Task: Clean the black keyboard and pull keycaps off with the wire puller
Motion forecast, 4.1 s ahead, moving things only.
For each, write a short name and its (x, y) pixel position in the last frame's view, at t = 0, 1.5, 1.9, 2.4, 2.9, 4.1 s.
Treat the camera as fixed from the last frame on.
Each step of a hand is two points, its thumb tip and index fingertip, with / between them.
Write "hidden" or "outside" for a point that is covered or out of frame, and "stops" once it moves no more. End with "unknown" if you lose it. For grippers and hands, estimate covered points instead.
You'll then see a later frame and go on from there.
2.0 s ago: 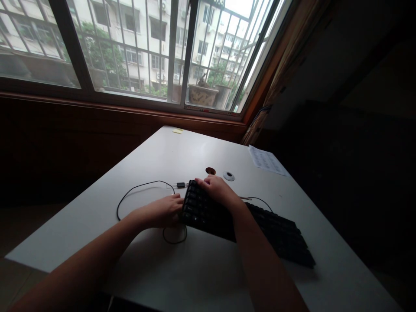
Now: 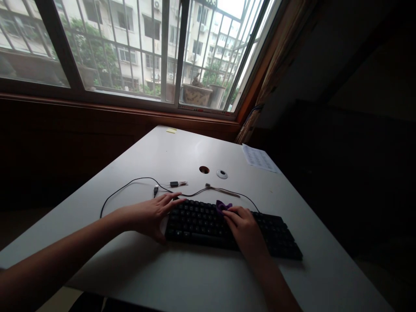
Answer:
purple cleaning brush: (224, 207) (231, 220) (234, 227) (210, 204) (202, 200) (197, 207)
left hand: (162, 244)/(185, 201) (167, 242)/(183, 198) (164, 233)/(178, 197) (164, 207)/(164, 208) (164, 198)/(164, 200) (172, 257)/(183, 223)
right hand: (227, 215)/(221, 213) (231, 230)/(227, 228) (235, 232)/(232, 227) (215, 207)/(212, 203) (205, 201)/(202, 196) (202, 213)/(195, 212)

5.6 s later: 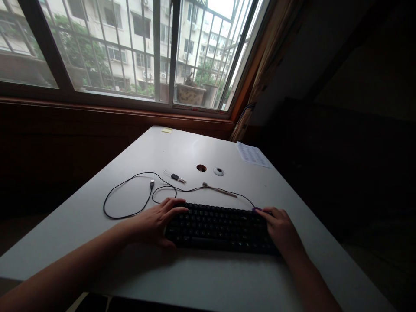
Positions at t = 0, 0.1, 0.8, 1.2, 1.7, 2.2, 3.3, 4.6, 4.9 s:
purple cleaning brush: (257, 211) (264, 211) (242, 216) (276, 221) (271, 226) (279, 227) (265, 222) (268, 224) (270, 224)
left hand: (172, 249)/(189, 209) (172, 249)/(189, 209) (171, 246)/(187, 208) (172, 246)/(187, 208) (172, 246)/(187, 209) (171, 245)/(187, 209) (172, 237)/(186, 207) (173, 233)/(185, 207) (173, 232)/(184, 207)
right hand: (266, 218)/(253, 210) (275, 219)/(262, 211) (253, 227)/(239, 219) (290, 234)/(273, 221) (287, 239)/(272, 226) (292, 239)/(278, 226) (273, 232)/(265, 222) (277, 232)/(270, 224) (277, 232)/(270, 223)

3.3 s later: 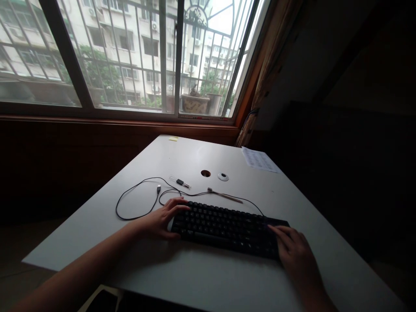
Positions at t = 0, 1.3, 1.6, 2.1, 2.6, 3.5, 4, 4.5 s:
purple cleaning brush: (271, 228) (275, 230) (277, 230) (305, 241) (284, 235) (280, 235) (306, 243) (289, 240)
right hand: (281, 239)/(271, 228) (285, 239)/(277, 230) (285, 238)/(277, 229) (314, 249)/(306, 239) (290, 243)/(282, 233) (289, 243)/(282, 233) (315, 250)/(307, 241) (297, 248)/(287, 238)

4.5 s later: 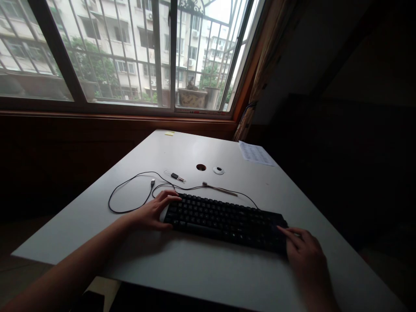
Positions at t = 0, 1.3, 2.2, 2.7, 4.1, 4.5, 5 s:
purple cleaning brush: (280, 230) (283, 226) (275, 227) (268, 226) (189, 209) (216, 211) (250, 216)
left hand: (171, 228)/(181, 201) (171, 227)/(182, 201) (171, 227)/(182, 201) (171, 227)/(182, 202) (169, 228)/(177, 194) stops
right hand: (287, 237)/(278, 228) (289, 236)/(281, 226) (282, 234)/(275, 225) (277, 234)/(267, 224) (192, 214)/(184, 212) (223, 218)/(213, 217) (256, 221)/(247, 216)

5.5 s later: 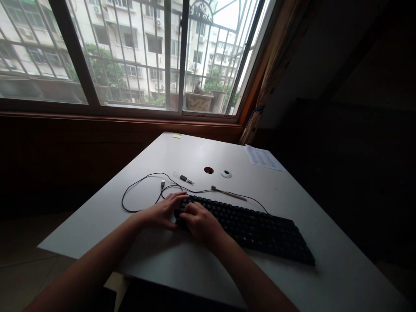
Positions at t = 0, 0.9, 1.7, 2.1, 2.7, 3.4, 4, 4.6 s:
purple cleaning brush: (183, 212) (271, 235) (186, 221) (203, 227) (278, 246) (304, 240) (262, 240) (301, 256)
left hand: (178, 230)/(189, 198) (178, 231)/(188, 199) (177, 229)/(189, 199) (177, 231)/(188, 201) (176, 231)/(189, 202) (174, 231)/(187, 200) (183, 228)/(194, 209) (183, 230)/(195, 211)
right hand: (187, 219)/(180, 218) (278, 241)/(266, 237) (192, 225)/(183, 225) (210, 231)/(199, 230) (286, 252)/(278, 248) (308, 242)/(306, 238) (273, 247)/(264, 239) (316, 266)/(304, 256)

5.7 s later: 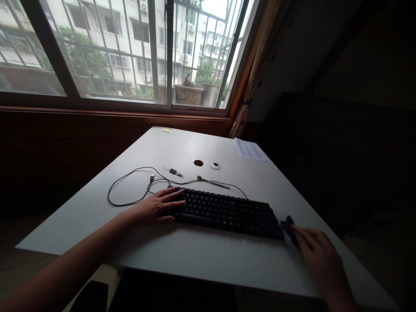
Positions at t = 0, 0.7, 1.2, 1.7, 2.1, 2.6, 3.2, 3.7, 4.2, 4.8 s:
purple cleaning brush: (290, 231) (296, 234) (257, 212) (287, 223) (266, 207) (278, 215) (246, 200) (263, 205) (228, 200) (232, 205)
right hand: (292, 235)/(287, 225) (304, 238)/(295, 233) (266, 218)/(256, 212) (300, 230)/(287, 224) (278, 214)/(266, 208) (293, 224)/(279, 218) (256, 206)/(245, 198) (276, 211)/(260, 206) (236, 205)/(225, 199) (241, 210)/(229, 209)

